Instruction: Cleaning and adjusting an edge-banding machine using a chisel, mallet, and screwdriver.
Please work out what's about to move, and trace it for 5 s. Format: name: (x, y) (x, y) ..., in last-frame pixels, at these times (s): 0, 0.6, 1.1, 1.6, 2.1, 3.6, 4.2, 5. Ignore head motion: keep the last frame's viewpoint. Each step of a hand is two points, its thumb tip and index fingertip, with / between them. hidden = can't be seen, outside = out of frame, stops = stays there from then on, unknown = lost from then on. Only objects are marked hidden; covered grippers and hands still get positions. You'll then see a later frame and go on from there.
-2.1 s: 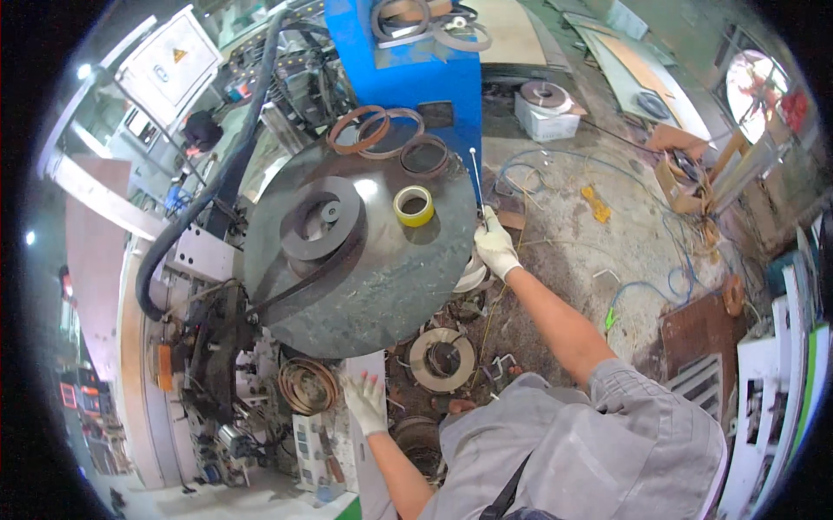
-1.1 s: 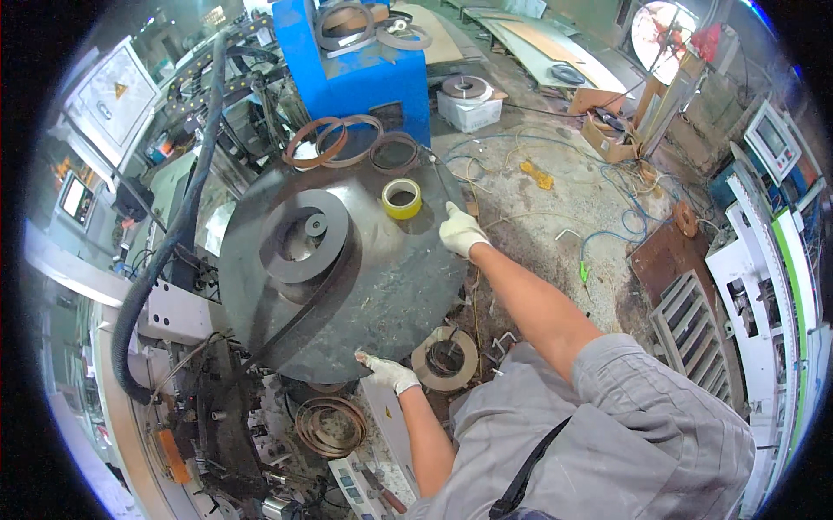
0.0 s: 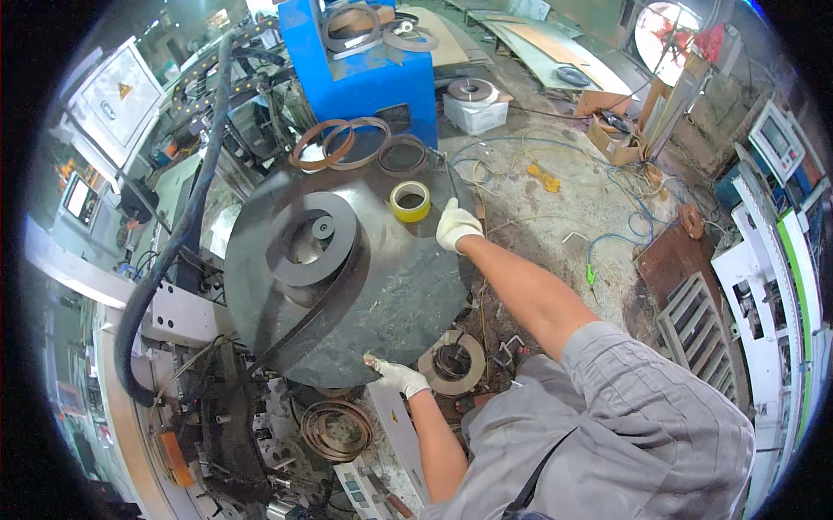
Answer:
long screwdriver with red and black handle: (453, 196) (460, 202) (494, 222) (483, 184) (449, 190) (465, 196) (462, 205) (466, 189)
right hand: (450, 210)/(457, 203) (463, 219)/(469, 213) (494, 240)/(493, 221) (486, 191)/(482, 188) (441, 212)/(440, 214) (458, 211)/(455, 203) (456, 226)/(455, 219) (460, 209)/(453, 216)

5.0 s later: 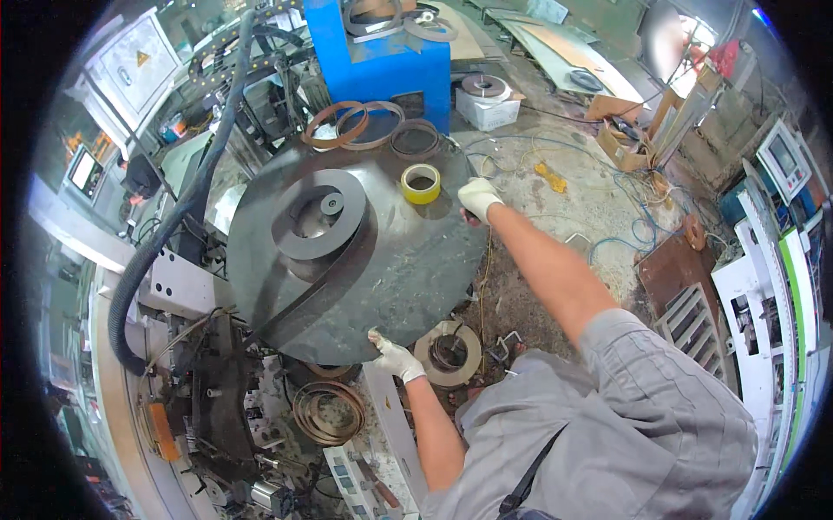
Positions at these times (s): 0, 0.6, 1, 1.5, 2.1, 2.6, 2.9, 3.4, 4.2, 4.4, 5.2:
long screwdriver with red and black handle: (471, 181) (469, 196) (492, 198) (458, 187) (501, 204) (478, 190) (470, 195) (470, 199) (495, 203) (582, 241) (535, 124)
left hand: (370, 333)/(373, 333) (376, 329)/(376, 336) (376, 332)/(376, 334) (378, 341)/(370, 338) (372, 334)/(370, 335) (368, 339)/(377, 343) (373, 335)/(374, 337) (372, 341)/(371, 343) (364, 362)/(358, 359) (431, 358)/(441, 352) (538, 109)/(538, 112)
right hand: (465, 200)/(458, 206) (462, 216)/(467, 211) (488, 209)/(487, 194) (457, 207)/(457, 195) (494, 206)/(488, 200) (467, 207)/(469, 194) (464, 211)/(471, 196) (465, 217)/(468, 203) (509, 233)/(499, 217) (563, 221)/(550, 212) (545, 136)/(536, 134)

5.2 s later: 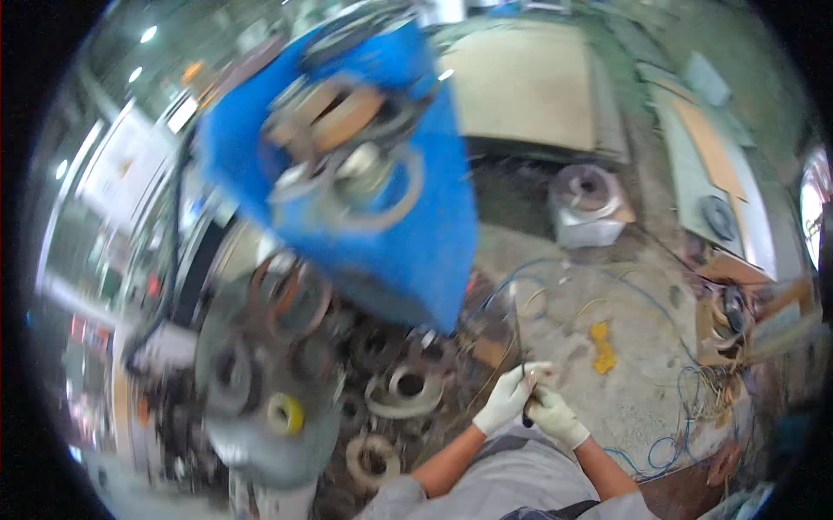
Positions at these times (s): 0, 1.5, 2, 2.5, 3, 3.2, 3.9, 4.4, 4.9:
long screwdriver with red and black handle: (526, 380) (537, 321) (598, 245) (601, 231) (600, 226) (604, 225) (596, 223) (594, 218) (588, 227)
left hand: (538, 371)/(548, 364) (536, 302)/(530, 304) (586, 242)/(581, 244) (593, 231)/(586, 230) (590, 221)/(585, 226) (590, 216)/(587, 222) (589, 220)/(585, 219) (581, 212)/(580, 216) (577, 224)/(578, 223)
right hand: (530, 401)/(525, 387) (404, 47)/(389, 44) (401, 53)/(397, 52) (402, 56)/(398, 55) (403, 60)/(400, 59) (406, 58)/(402, 56) (416, 59)/(412, 58) (418, 57)/(415, 61) (464, 54)/(462, 55)

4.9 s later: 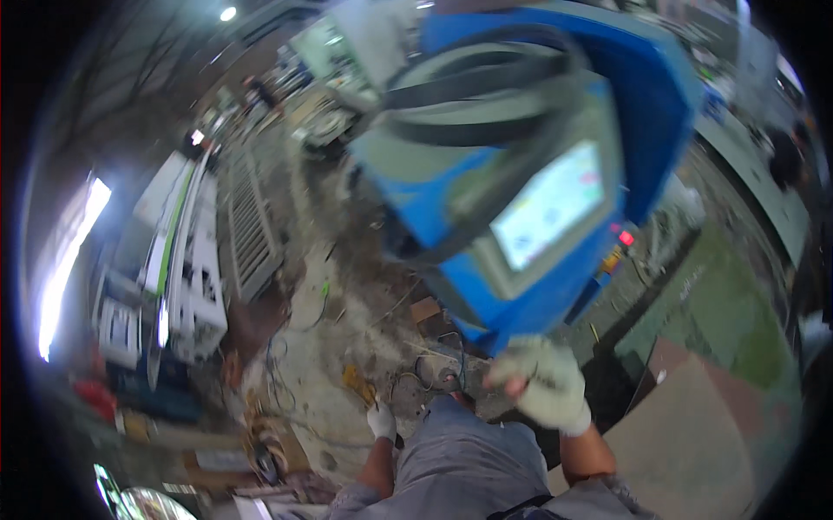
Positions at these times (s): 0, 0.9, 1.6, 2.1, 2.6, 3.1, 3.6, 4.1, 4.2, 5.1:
long screwdriver with red and black handle: (374, 400) (288, 275) (352, 130) (365, 128) (356, 167) (369, 153) (367, 144) (335, 132) (340, 125) (344, 93)
left hand: (383, 395)/(391, 406) (283, 262)/(299, 260) (298, 210)/(303, 212) (333, 142)/(337, 140) (356, 130)/(359, 130) (358, 132)/(361, 133) (363, 140)/(363, 142) (364, 126)/(372, 129) (360, 115)/(367, 121) (344, 100)/(347, 104)
right hand: (510, 384)/(501, 371) (298, 292)/(304, 292) (338, 149)/(352, 143) (347, 138)/(362, 139) (355, 161)/(360, 170) (370, 148)/(376, 155) (366, 139)/(372, 149) (331, 129)/(341, 134) (334, 124)/(343, 127) (347, 86)/(350, 83)

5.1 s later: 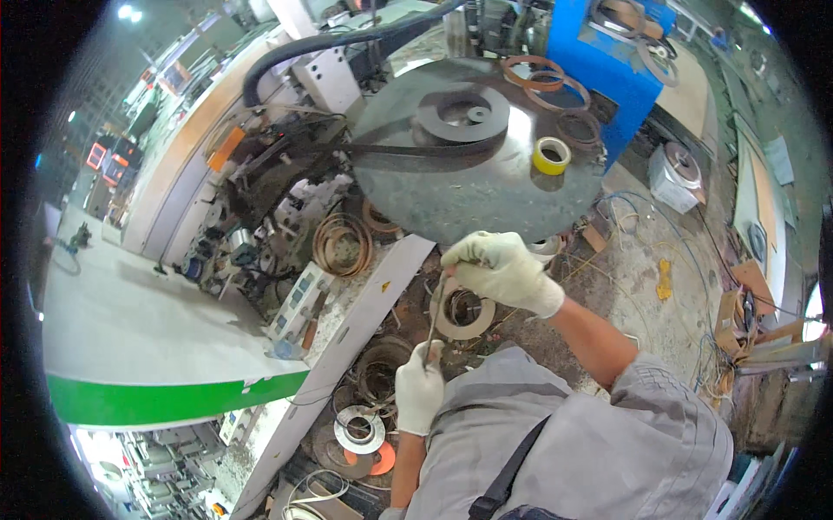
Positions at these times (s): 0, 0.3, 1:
long screwdriver with red and black handle: (431, 335) (436, 350) (384, 377)
left hand: (435, 351)/(437, 349) (437, 364)/(436, 361) (396, 393)/(403, 391)
right hand: (461, 269)/(453, 255) (467, 297)/(456, 282) (604, 189)/(600, 187)

